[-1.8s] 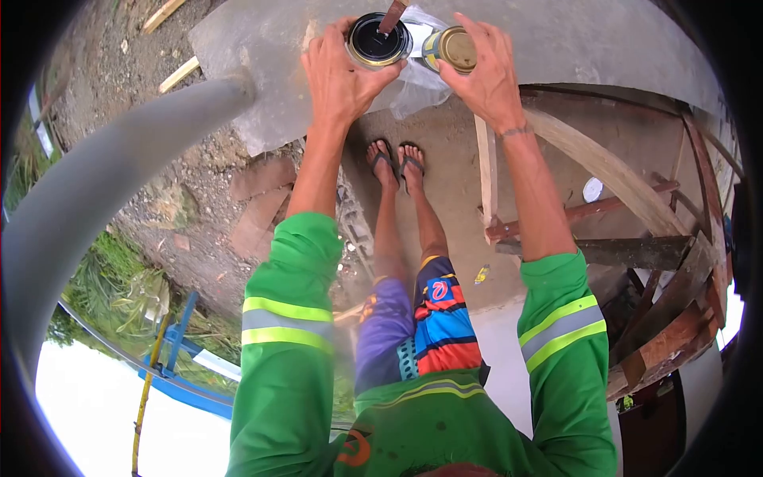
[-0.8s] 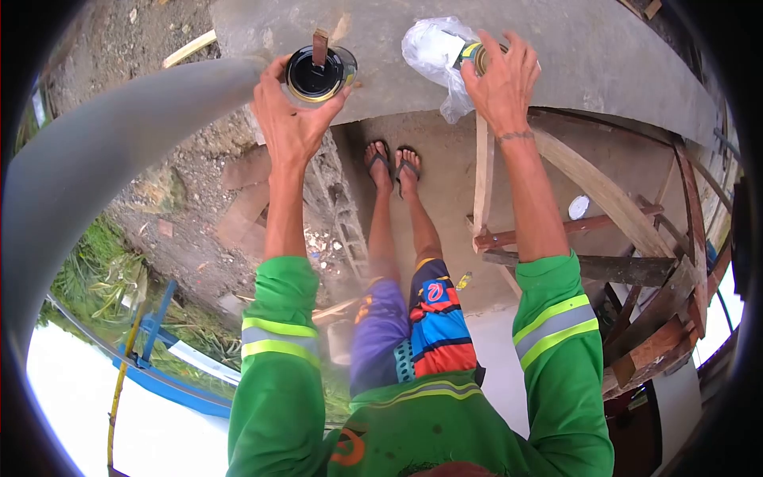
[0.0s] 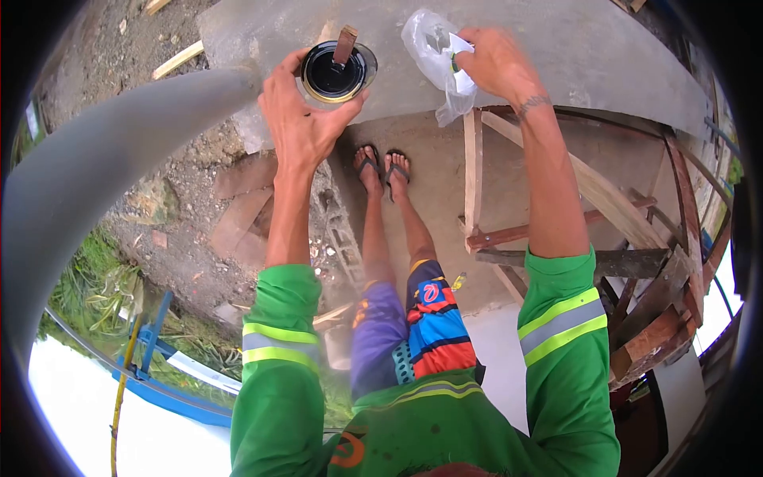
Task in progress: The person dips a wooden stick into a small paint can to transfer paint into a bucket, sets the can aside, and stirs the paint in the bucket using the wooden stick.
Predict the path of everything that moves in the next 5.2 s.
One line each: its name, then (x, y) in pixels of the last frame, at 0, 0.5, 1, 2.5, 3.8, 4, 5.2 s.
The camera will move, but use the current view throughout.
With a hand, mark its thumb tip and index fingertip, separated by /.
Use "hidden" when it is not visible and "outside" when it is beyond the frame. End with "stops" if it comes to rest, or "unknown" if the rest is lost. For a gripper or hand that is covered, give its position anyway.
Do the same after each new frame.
open black paint can with small stick: (336, 72) (416, 42) (419, 45) (416, 47) (540, 250) (540, 250) hidden
folded white paper: (460, 62) (486, 190) (481, 254) (480, 280) (459, 396) (473, 397) (524, 399)
left hand: (362, 96)/(305, 55) (442, 74)/(406, 20) (436, 71)/(417, 26) (427, 79)/(399, 19) (492, 409)/(497, 406) (506, 396)/(509, 390) (526, 404)/(525, 399)
right hand: (463, 53)/(458, 41) (497, 183)/(487, 171) (491, 252)/(484, 242) (490, 280)/(486, 267) (456, 396)/(461, 391) (443, 402)/(445, 396) (521, 400)/(523, 395)

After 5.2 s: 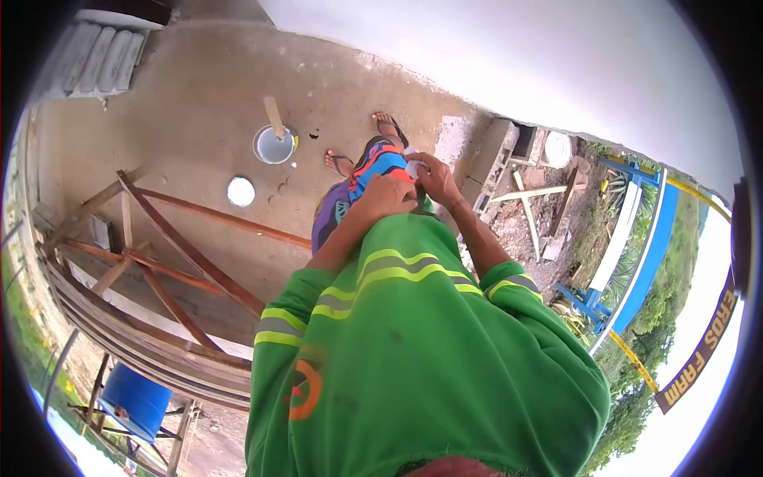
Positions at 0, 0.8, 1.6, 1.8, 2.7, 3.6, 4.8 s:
folded white paper: (414, 169) (424, 197) hidden hidden hidden hidden hidden
long wooden stirring stick: (274, 118) (274, 118) (274, 118) (274, 118) (274, 118) (276, 119) (266, 160)
left hand: (414, 205)/(411, 196) (408, 194)/(396, 189) (296, 199)/(298, 202) (310, 241)/(313, 244) (377, 247)/(380, 243) (254, 191)/(254, 186) (245, 155)/(257, 160)
right hand: (422, 167)/(411, 157) (428, 200)/(418, 188) (431, 148)/(426, 143) (436, 143)/(432, 143) (433, 134)/(428, 133) (266, 119)/(267, 115) (267, 166)/(264, 162)

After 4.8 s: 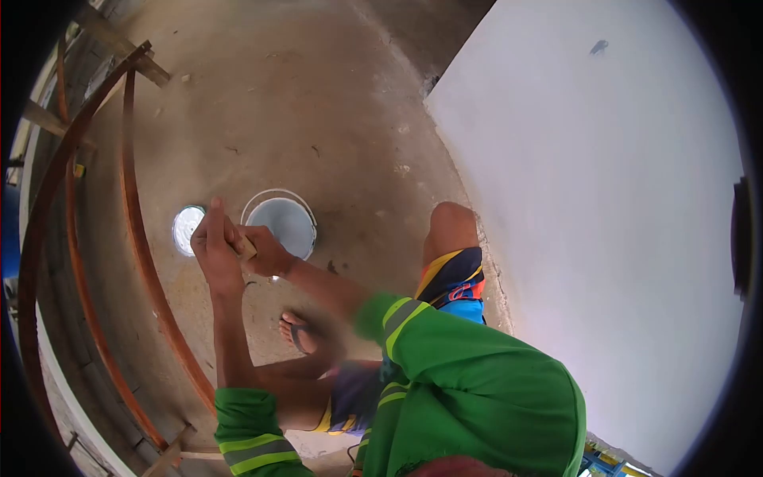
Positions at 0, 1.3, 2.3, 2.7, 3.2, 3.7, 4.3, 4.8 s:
long wooden stirring stick: (246, 247) (238, 248) (238, 252) (231, 242) (243, 241) (237, 231) (236, 237) (232, 255)
left hand: (214, 202)/(224, 238) (197, 201)/(205, 237) (197, 202)/(208, 238) (180, 202)/(193, 240) (198, 186)/(209, 220) (202, 186)/(208, 221) (189, 194)/(198, 233) (189, 206)/(198, 242)
right hand: (236, 261)/(238, 248) (238, 259)/(236, 250) (238, 264)/(235, 251) (232, 250)/(231, 238) (235, 250)/(232, 243) (229, 242)/(226, 232) (235, 246)/(232, 235) (232, 270)/(229, 257)

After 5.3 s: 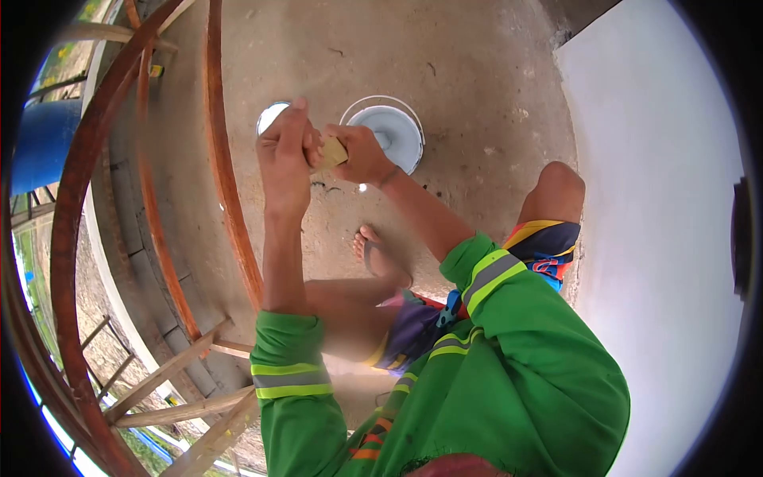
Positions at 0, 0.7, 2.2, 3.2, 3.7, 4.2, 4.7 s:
long wooden stirring stick: (331, 153) (410, 102) (358, 136) (370, 120) (363, 94) (371, 119) (363, 97)
left hand: (300, 101)/(302, 145) (250, 142)/(226, 126) (246, 183)/(230, 171) (242, 183)/(231, 176) (244, 188)/(232, 180) (244, 190)/(233, 183) (247, 197)/(236, 189)
right hand: (319, 159)/(326, 147) (379, 113)/(381, 110) (338, 148)/(343, 153) (353, 137)/(353, 137) (338, 116)/(342, 119) (353, 136)/(354, 134) (339, 116)/(348, 121)

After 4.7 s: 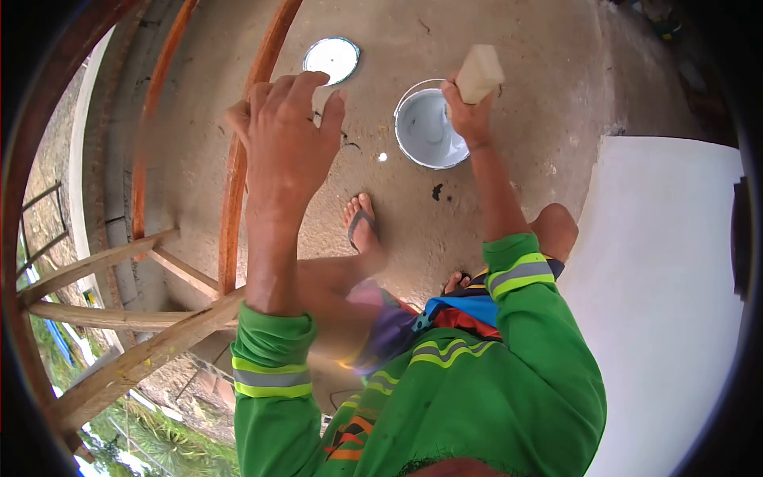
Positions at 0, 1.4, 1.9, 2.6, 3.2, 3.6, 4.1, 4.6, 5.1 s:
long wooden stirring stick: (475, 81) (477, 85) (435, 128) (406, 142) (442, 84) (439, 85) (402, 116) (473, 116) (473, 81)
left hand: (338, 96)/(325, 82) (346, 93)/(329, 80) (372, 95)/(355, 78) (382, 98)/(370, 80) (356, 70)/(359, 82) (362, 57)/(352, 82) (365, 84)/(337, 131) (326, 90)/(303, 129) (318, 93)/(311, 112)
right hand: (443, 82)/(446, 91) (448, 86)/(450, 91) (415, 118)/(423, 125) (406, 132)/(406, 125) (437, 91)/(444, 87) (430, 100)/(439, 92) (396, 119)/(401, 114) (437, 110)/(441, 114) (444, 85)/(447, 93)

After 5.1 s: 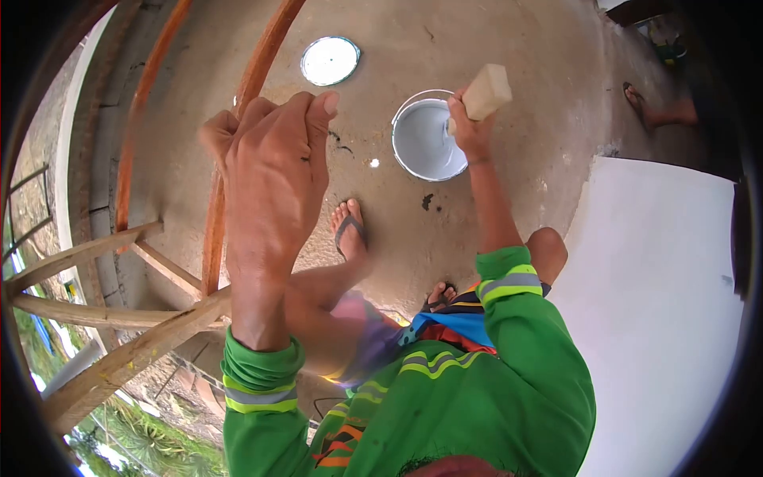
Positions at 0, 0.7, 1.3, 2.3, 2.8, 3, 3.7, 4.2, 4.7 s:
long wooden stirring stick: (480, 98) (488, 106) (453, 140) (427, 188) (468, 139) (435, 98) (456, 132) (469, 113) (456, 99)
left hand: (331, 102)/(319, 121) (310, 116)/(300, 103) (325, 44)/(335, 35) (390, 181)/(404, 194) (516, 167)/(477, 151) (467, 116)/(434, 101) (501, 156)/(456, 140) (507, 133)/(476, 120) (488, 121)/(457, 112)
right hand: (450, 99)/(452, 108) (452, 110)/(455, 115) (421, 126)/(424, 128) (420, 206)/(426, 162) (452, 167)/(462, 180) (418, 114)/(429, 137) (443, 155)/(457, 167) (456, 140)/(471, 148) (438, 125)/(460, 133)

